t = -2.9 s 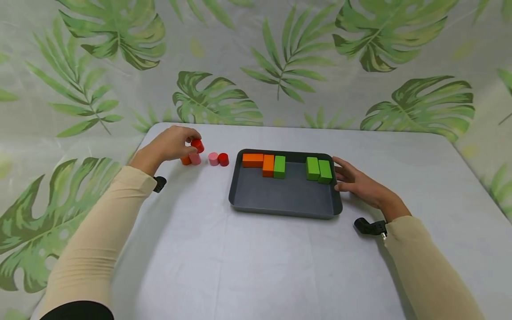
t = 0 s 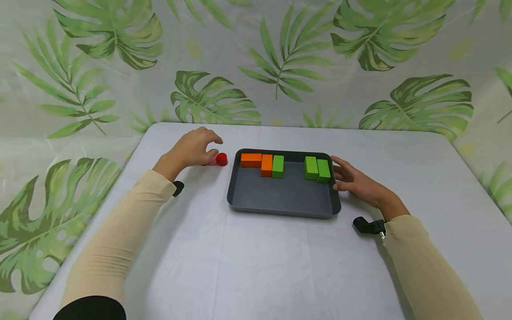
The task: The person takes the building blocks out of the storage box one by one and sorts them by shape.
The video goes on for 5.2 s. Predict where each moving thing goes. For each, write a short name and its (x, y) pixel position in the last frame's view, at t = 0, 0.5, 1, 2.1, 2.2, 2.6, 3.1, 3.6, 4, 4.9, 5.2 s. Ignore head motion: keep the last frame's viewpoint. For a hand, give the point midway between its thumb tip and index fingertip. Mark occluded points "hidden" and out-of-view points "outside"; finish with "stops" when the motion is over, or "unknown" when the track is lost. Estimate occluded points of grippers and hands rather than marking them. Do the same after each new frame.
orange rectangular block: (251, 160) (251, 160) (253, 161) (255, 164) (255, 165) (255, 165) (255, 166) (255, 165) (243, 156) (170, 176) (167, 177)
left hand: (223, 148) (251, 155) (252, 162) (260, 165) (259, 166) (259, 165) (260, 167) (262, 166) (249, 156) (178, 176) (174, 177)

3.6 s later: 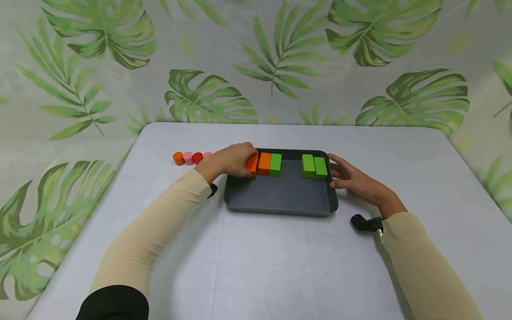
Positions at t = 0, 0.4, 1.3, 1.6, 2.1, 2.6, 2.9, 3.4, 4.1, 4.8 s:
orange rectangular block: (251, 164) (239, 155) (165, 177) (162, 178) (167, 178) (169, 181) (168, 181) (176, 180) (213, 181) (214, 183)
left hand: (259, 165) (245, 155) (173, 177) (169, 177) (174, 176) (176, 179) (175, 179) (184, 176) (219, 178) (222, 180)

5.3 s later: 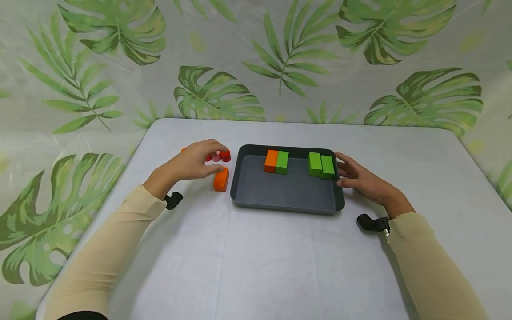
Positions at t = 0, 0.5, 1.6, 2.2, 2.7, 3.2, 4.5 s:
orange rectangular block: (271, 161) (271, 161) (273, 163) (273, 163) (273, 163) (274, 163) (202, 147)
left hand: (229, 161) (252, 153) (275, 161) (277, 163) (278, 163) (279, 163) (209, 147)

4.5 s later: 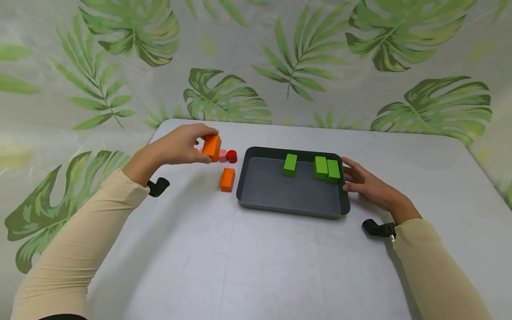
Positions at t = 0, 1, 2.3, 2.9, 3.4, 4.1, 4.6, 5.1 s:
orange rectangular block: (211, 148) (203, 175) (215, 178) stops
left hand: (218, 147) (211, 173) (224, 177) (223, 175) (233, 155) (287, 146) (302, 161) (299, 165)

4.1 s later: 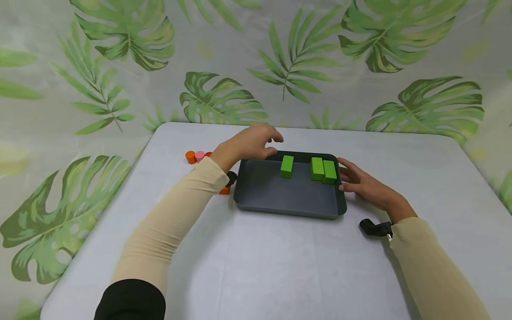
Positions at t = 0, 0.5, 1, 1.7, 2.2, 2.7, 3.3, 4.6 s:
green rectangular block: (286, 166) (288, 167) (289, 169) (289, 168) (289, 167) (289, 167) (289, 166) (208, 165)
left hand: (283, 147) (298, 162) (296, 166) (296, 167) (296, 168) (296, 168) (296, 168) (215, 166)

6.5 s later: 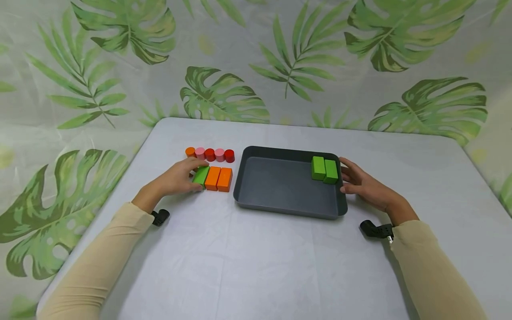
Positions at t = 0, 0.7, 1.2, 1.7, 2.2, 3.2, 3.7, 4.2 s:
left hand: (210, 176) (210, 176) (210, 172) (216, 165) (248, 151) (320, 151) (327, 164) (325, 170)

